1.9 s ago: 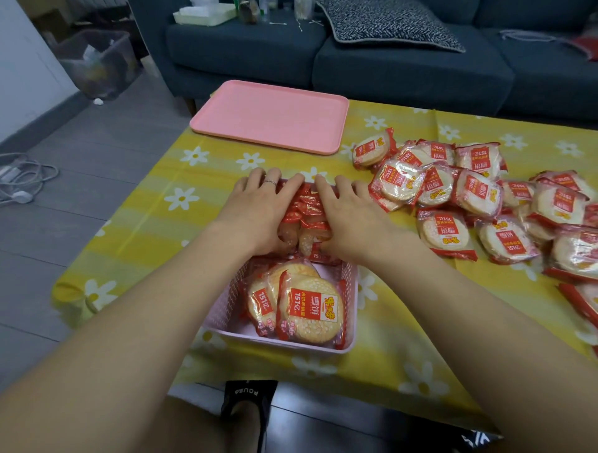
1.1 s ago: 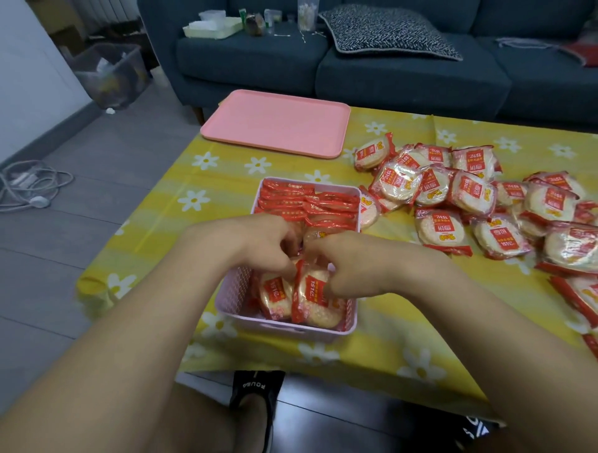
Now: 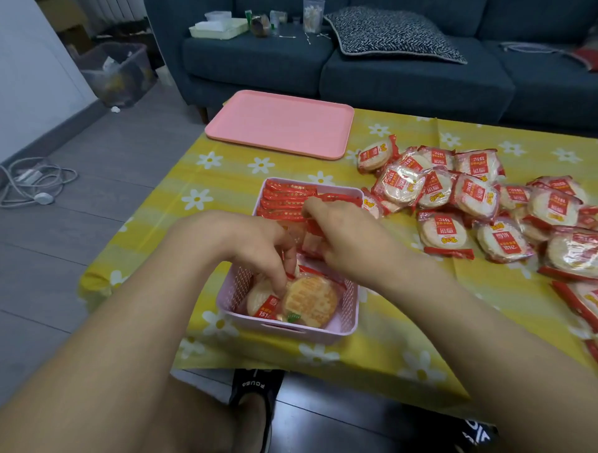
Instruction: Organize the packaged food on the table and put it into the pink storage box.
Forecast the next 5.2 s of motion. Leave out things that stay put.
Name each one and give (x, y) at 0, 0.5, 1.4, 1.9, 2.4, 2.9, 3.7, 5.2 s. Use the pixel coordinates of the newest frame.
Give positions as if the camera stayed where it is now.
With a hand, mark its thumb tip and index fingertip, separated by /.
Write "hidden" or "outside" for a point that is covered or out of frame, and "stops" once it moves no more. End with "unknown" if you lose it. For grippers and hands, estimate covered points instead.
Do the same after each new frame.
red-edged rice cracker packet: (266, 297) (271, 259) (282, 229) (283, 237) (285, 246) (285, 246) (285, 246) hidden
rice cracker packet with green mark: (310, 300) (310, 300) (310, 300) (316, 304) (318, 297) (318, 297) (318, 297) (328, 251)
red-edged rice cracker packet: hidden (272, 295) (272, 275) (268, 293) (270, 293) (270, 293) (270, 293) (260, 277)
left hand: (285, 293)/(289, 274) (275, 234)/(287, 232) (275, 220)/(286, 204) (283, 240)/(283, 204) (306, 255)/(310, 169) (306, 252)/(309, 174) (302, 244)/(297, 180) (282, 258)/(280, 251)
right hand: (316, 242)/(312, 224) (337, 240)/(326, 213) (291, 279)/(279, 272) (286, 284)/(278, 276) (328, 249)/(339, 176) (336, 257)/(328, 176) (323, 235)/(332, 175) (319, 239)/(334, 235)

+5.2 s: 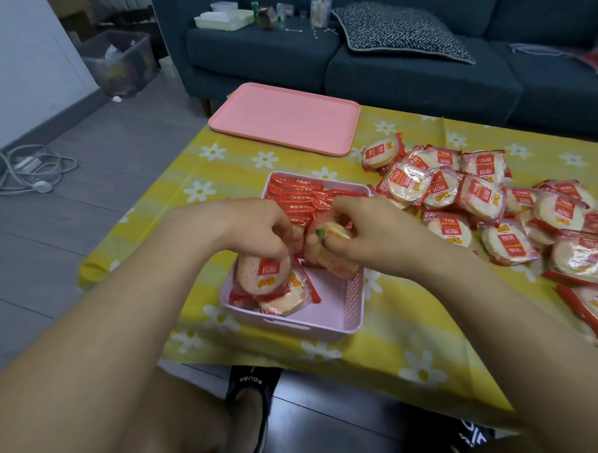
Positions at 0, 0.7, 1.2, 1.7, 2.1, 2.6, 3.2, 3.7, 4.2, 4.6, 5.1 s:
rice cracker packet with green mark: (334, 248) (322, 256) (318, 240) (329, 246) (325, 255) stops
red-edged rice cracker packet: (263, 272) (281, 228) (289, 214) (284, 226) (285, 239) (284, 245) (284, 245) (284, 245) (284, 245) hidden hidden
red-edged rice cracker packet: (287, 293) (287, 293) (287, 293) (287, 293) (287, 293) (287, 293) (287, 293) (279, 291) (273, 288) (283, 259) (288, 262)
left hand: (285, 254)/(284, 247) (279, 222)/(291, 196) (278, 223)/(275, 215) (273, 227)/(287, 197) (273, 235)/(280, 207) (290, 259)/(313, 176) (281, 248)/(316, 175) (280, 254)/(295, 171) (277, 251)/(293, 175) (272, 230)/(282, 177) (292, 273)/(307, 189)
right hand: (325, 236)/(340, 231) (319, 254)/(319, 250) (326, 253)/(344, 238) (336, 240)/(340, 227) (344, 254)/(346, 233) (309, 258)/(322, 182) (318, 254)/(325, 187) (297, 284)/(296, 264) (277, 291)/(286, 260) (303, 262)/(290, 244) (295, 253)/(298, 225)

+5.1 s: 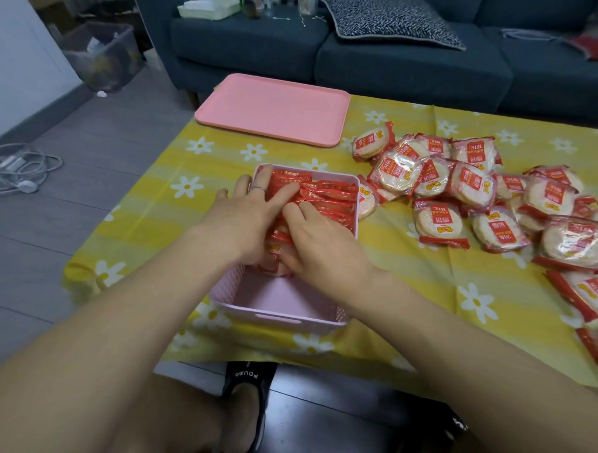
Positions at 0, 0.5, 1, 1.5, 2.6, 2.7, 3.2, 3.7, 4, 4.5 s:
bunch of rice cracker packets: (432, 177) (432, 177) (432, 177) (432, 177) (438, 183) (440, 187) (440, 191) (460, 157) (344, 197) (288, 249)
left hand: (282, 267)/(295, 181) (283, 260)/(295, 178) (285, 257)/(292, 177) (299, 256)/(303, 167) (427, 195)/(410, 185) (435, 202)/(415, 183) (444, 191)/(436, 175) (456, 150)/(452, 123) (339, 203)/(342, 161) (275, 237)/(257, 200)
right hand: (285, 247)/(287, 217) (308, 249)/(304, 249) (306, 254)/(300, 247) (324, 219)/(325, 214) (455, 176)/(485, 178) (456, 184)/(484, 182) (453, 164)/(448, 170) (493, 127)/(474, 129) (371, 182)/(368, 160) (309, 270)/(329, 193)

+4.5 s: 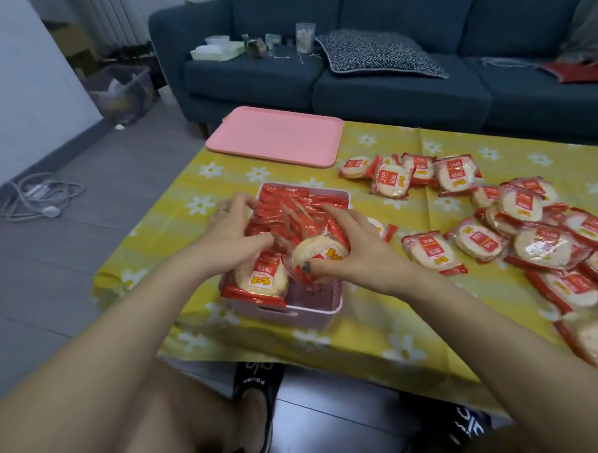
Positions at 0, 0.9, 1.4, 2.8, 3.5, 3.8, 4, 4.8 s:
pink storage box: (290, 254) (329, 230) (299, 224) stops
bunch of rice cracker packets: (288, 252) (323, 236) (311, 233) (291, 253) stops
red-edged rice cracker packet: hidden (346, 206) (335, 202) (331, 208) (307, 201) (305, 207) (305, 206) (296, 207)
red-edged rice cracker packet: hidden hidden (329, 246) (311, 250) (301, 246) (301, 246) (301, 248) (316, 220)
red-edged rice cracker packet: hidden hidden (286, 234) (265, 233) stops
left hand: (276, 242)/(262, 212) (303, 212)/(285, 208) (291, 200)/(285, 199) (294, 245)/(290, 236) (306, 202)/(301, 185) (304, 204)/(300, 198) (300, 207)/(299, 190) (307, 194)/(310, 201)
right hand: (306, 269)/(322, 204) (334, 247)/(336, 215) (321, 216)/(324, 221) (342, 196)/(340, 187) (325, 211)/(325, 199) (326, 238)/(319, 232) (319, 254)/(293, 238) (338, 204)/(332, 204)

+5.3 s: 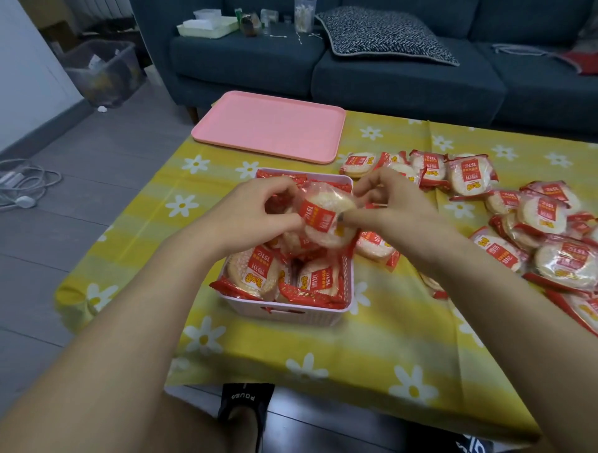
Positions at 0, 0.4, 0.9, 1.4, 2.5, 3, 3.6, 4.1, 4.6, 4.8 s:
red-edged rice cracker packet: (292, 235) (296, 232) (299, 228) (300, 230) (314, 232) (321, 251) hidden hidden hidden hidden
red-edged rice cracker packet: (327, 217) (312, 236) (307, 239) (293, 221) (312, 242) (319, 265) hidden hidden hidden hidden
red-edged rice cracker packet: (320, 277) (320, 277) (320, 277) (315, 278) (371, 200) (373, 209) (316, 257) (319, 268) (318, 256) hidden
red-edged rice cracker packet: (311, 297) (311, 297) (311, 297) (311, 297) (311, 297) (311, 297) (311, 297) (311, 297) (311, 287) (315, 280)
left hand: (306, 221)/(304, 213) (312, 240)/(314, 213) (303, 247)/(312, 209) (291, 234)/(290, 199) (307, 250)/(312, 214) (313, 269)/(328, 225) (301, 278)/(326, 201) (310, 276)/(308, 250) (299, 267)/(294, 230) (266, 254)/(260, 239)
right hand: (338, 218)/(352, 193) (319, 224)/(310, 205) (330, 218)/(323, 194) (328, 270)/(324, 260) (371, 215)/(387, 194) (372, 233)/(372, 161) (330, 259)/(331, 243) (328, 266)/(329, 253) (314, 294)/(323, 296) (331, 274)/(332, 269)

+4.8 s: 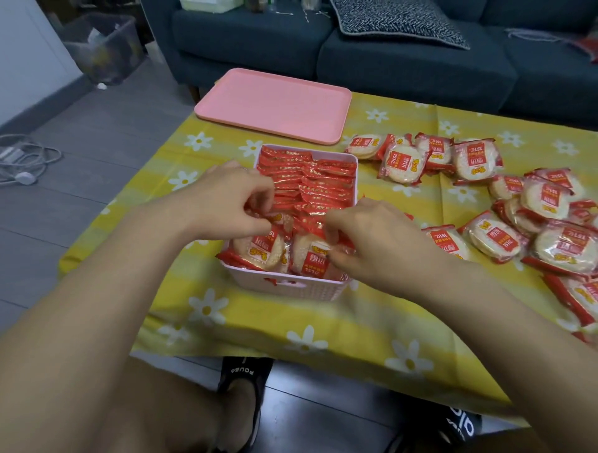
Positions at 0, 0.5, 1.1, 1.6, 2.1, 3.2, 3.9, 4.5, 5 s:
red-edged rice cracker packet: (318, 254) (314, 257) (305, 259) (302, 258) (304, 259) hidden (313, 261) stops
red-edged rice cracker packet: (257, 248) (259, 248) (260, 248) (261, 250) (258, 249) (246, 246) (262, 190) (294, 178) (291, 181)
left hand: (269, 226)/(264, 212) (262, 258)/(278, 223) (272, 264)/(270, 226) (277, 266)/(262, 234) (272, 252)/(258, 236) (261, 248)/(241, 247) (280, 177)/(271, 167) (271, 249)/(267, 231) (268, 240)/(264, 231)
right hand: (334, 248)/(335, 243) (336, 254)/(335, 243) (306, 247)/(297, 249) (300, 230)/(287, 224) (299, 227)/(284, 218) (262, 244)/(259, 257) (285, 216)/(273, 155) (315, 171)/(329, 165) (312, 176)/(326, 174)

